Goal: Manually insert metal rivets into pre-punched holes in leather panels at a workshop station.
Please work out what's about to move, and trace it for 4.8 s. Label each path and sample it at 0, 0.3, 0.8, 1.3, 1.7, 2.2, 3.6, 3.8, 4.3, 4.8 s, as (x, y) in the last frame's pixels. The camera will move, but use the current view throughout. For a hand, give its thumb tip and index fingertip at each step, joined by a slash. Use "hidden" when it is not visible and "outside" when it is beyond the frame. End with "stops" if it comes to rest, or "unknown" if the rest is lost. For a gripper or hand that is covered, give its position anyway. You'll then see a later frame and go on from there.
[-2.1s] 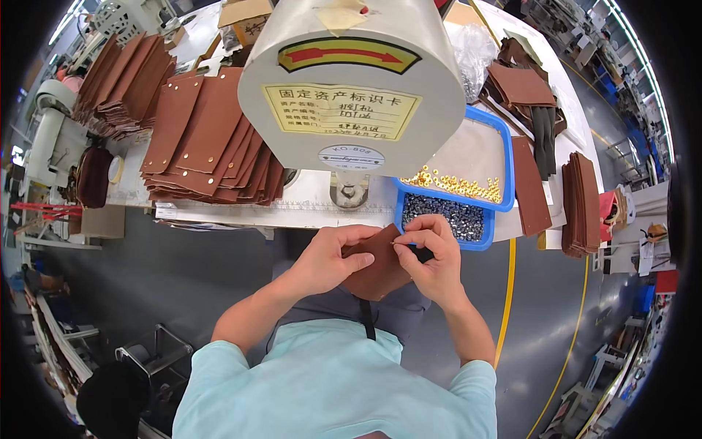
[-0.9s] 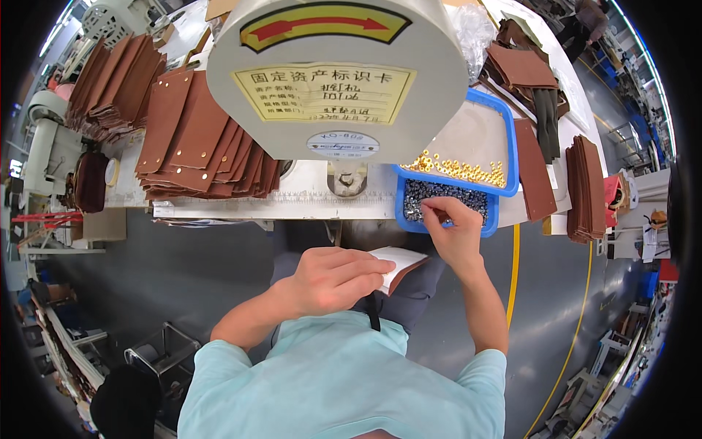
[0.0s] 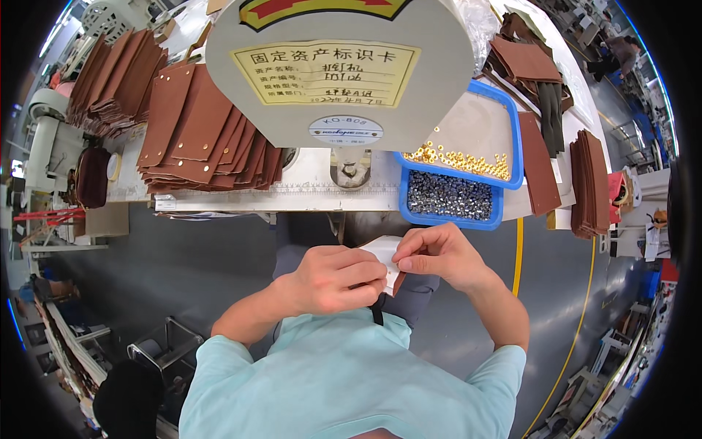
brown leather panel with gold rivets: (383, 258) (380, 255) (377, 261) (378, 259) (390, 270) (386, 262) (102, 154) (189, 120) stops
brown leather panel with punched holes: hidden hidden hidden hidden hidden hidden hidden hidden (604, 190) (585, 179)
left hand: (375, 280)/(370, 285) (375, 281)/(375, 286) (374, 281)/(377, 285) (375, 276)/(377, 276) (374, 271)/(381, 268) (393, 267)/(390, 245) (141, 91)/(153, 86) (195, 102)/(193, 94) (349, 259)/(348, 252) (352, 262)/(349, 254)
right hand: (402, 265)/(395, 261) (401, 268)/(394, 264) (400, 272)/(393, 268) (395, 270)/(388, 267) (392, 285)/(388, 266) (403, 262)/(398, 257) (355, 272)/(348, 256) (394, 272)/(392, 254) (591, 208)/(603, 208) (591, 199)/(588, 212)

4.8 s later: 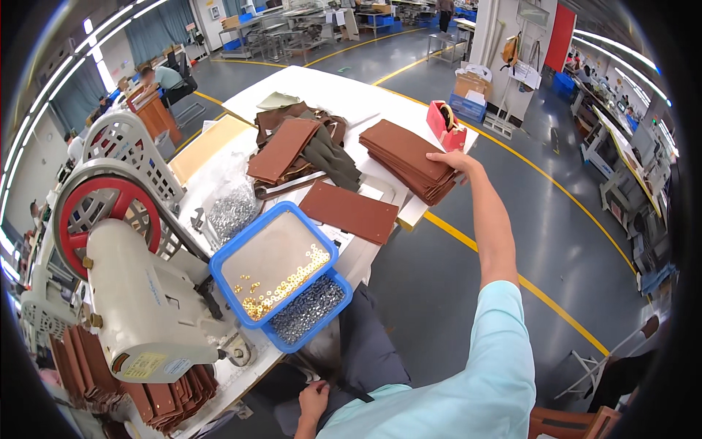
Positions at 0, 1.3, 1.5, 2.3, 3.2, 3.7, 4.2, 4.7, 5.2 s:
stack of brown leather panels: (408, 159) (409, 158) (419, 167) (390, 162) (336, 197) (332, 201) stops
brown leather panel with punched holes: (410, 151) (410, 151) (420, 158) (397, 155) (341, 190) (334, 191) (338, 195) (335, 186) (289, 341)
left hand: (328, 386)/(322, 383) (418, 172)/(392, 167) (429, 177)/(396, 169) (421, 208)/(363, 184) (376, 222)/(335, 226) (386, 269)/(350, 245) (343, 380)/(329, 360) (339, 385)/(334, 371) (282, 329)/(279, 316)
right hand: (426, 158)/(444, 161) (441, 160)/(432, 167) (454, 170)/(439, 174) (461, 180)/(445, 171) (389, 191)/(380, 192) (347, 226)/(347, 180) (352, 219)/(356, 173) (355, 205)/(359, 185) (333, 382)/(333, 376)

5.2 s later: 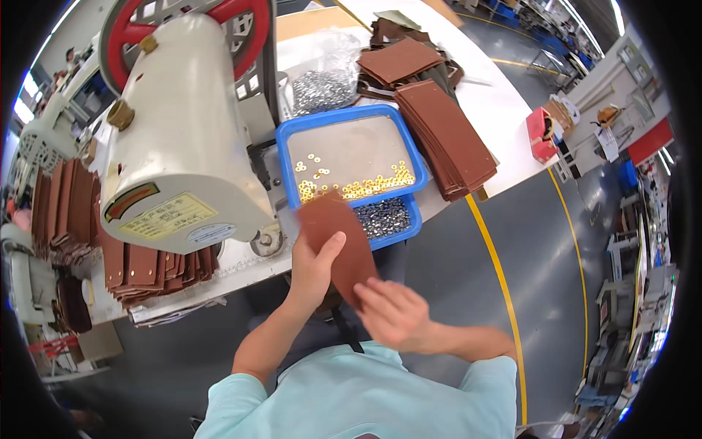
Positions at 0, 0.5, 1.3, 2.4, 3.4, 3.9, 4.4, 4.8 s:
brown leather panel with punched holes: (338, 248) (312, 292) (313, 295) (324, 318) (332, 303) (316, 312) (334, 320) (296, 306)
left hand: (338, 233)/(335, 216) (298, 275)/(296, 261) (295, 274)/(299, 257) (315, 291)/(321, 279) (321, 303)/(321, 286) (315, 322)/(315, 322) (327, 321)/(321, 318) (324, 331)/(323, 328)
right hand: (363, 312)/(368, 306) (348, 192)/(347, 183) (356, 175)/(351, 171) (331, 291)/(326, 286) (349, 243)/(346, 235) (349, 226)/(347, 221) (345, 271)/(342, 268) (333, 323)/(330, 322)

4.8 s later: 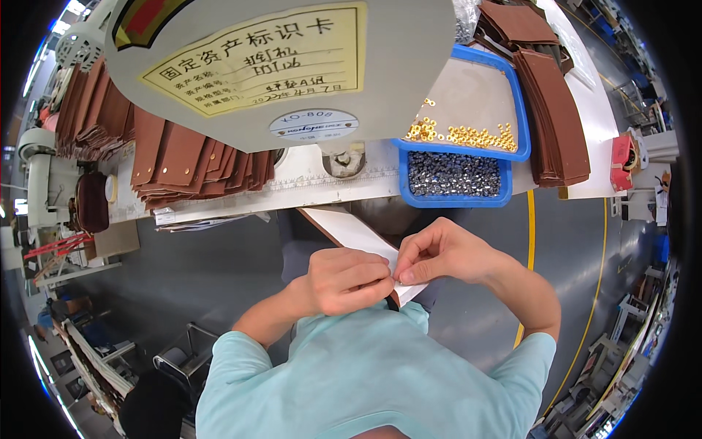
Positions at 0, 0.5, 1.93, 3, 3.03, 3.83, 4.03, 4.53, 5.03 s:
brown leather panel with punched holes: (363, 246) (357, 247) (385, 233) (370, 242) (370, 242) (384, 236) (389, 239) (376, 253) (374, 264)
left hand: (382, 283)/(385, 281) (381, 284)/(383, 280) (368, 248)/(380, 213) (376, 246)/(379, 230) (376, 248)/(379, 232) (366, 264)/(369, 263) (368, 269)/(369, 270) (373, 284)/(372, 286) (375, 286)/(376, 289)
right hand: (400, 278)/(395, 276) (400, 280)/(396, 276) (433, 111)/(434, 101) (386, 238)/(387, 225) (385, 240)/(388, 226) (434, 175)/(433, 170) (435, 176)/(436, 171) (397, 272)/(388, 269) (393, 277)/(387, 273)

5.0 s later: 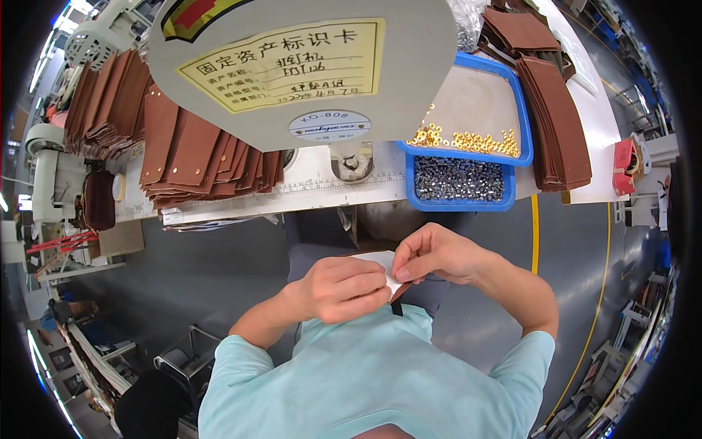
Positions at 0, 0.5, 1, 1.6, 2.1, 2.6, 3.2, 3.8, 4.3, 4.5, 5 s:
brown leather panel with punched holes: (381, 266) (383, 260) (382, 258) (383, 251) (389, 247) (417, 239) (414, 237) (403, 232) (404, 224) (403, 220) (398, 233)
left hand: (381, 287)/(382, 289) (376, 286)/(380, 280) (374, 269)/(381, 268) (385, 253)/(389, 238) (401, 261)/(403, 224) (339, 249)/(341, 233) (395, 229)/(399, 210) (384, 217)/(388, 201) (389, 210)/(393, 200) (388, 206)/(392, 196) (389, 209)/(393, 190)
right hand: (399, 278)/(394, 274) (396, 274)/(390, 270) (396, 264)/(387, 260) (394, 259)/(393, 243) (399, 257)/(399, 234) (457, 233)/(459, 224) (434, 106)/(428, 97) (440, 111)/(440, 110) (449, 124)/(446, 118) (450, 123)/(447, 117) (424, 189)/(421, 182)

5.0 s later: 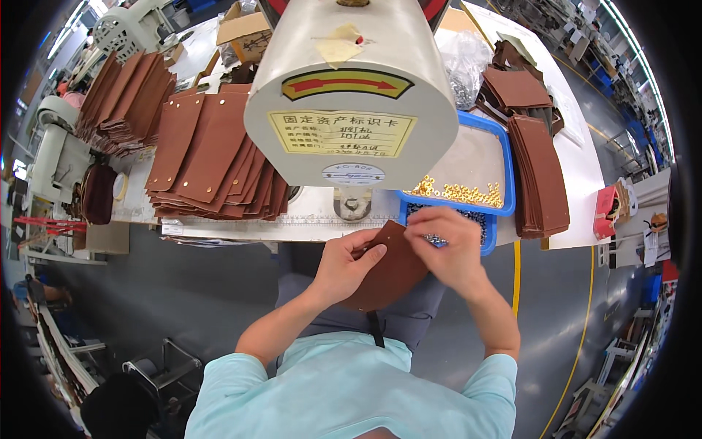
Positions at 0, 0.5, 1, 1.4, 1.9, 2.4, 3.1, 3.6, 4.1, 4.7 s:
brown leather panel with punched holes: (388, 269) (386, 291) (387, 289) (387, 287) (396, 283) (389, 289) (374, 285) (391, 299) (388, 290) (395, 289)
left hand: (382, 248)/(386, 231) (390, 257)/(399, 247) (393, 259)/(404, 254) (395, 258)/(401, 255) (386, 278)/(387, 267) (393, 300)/(397, 294) (386, 308)/(387, 304) (390, 304)/(385, 296) (390, 296)/(385, 289) (400, 297)/(405, 271)
right hand: (415, 232)/(413, 226) (409, 254)/(403, 248) (408, 257)/(414, 253) (411, 267)/(404, 260) (441, 234)/(435, 224) (430, 245)/(429, 239) (400, 304)/(399, 304) (401, 299)/(396, 298) (395, 306)/(397, 291) (403, 299)/(406, 290)

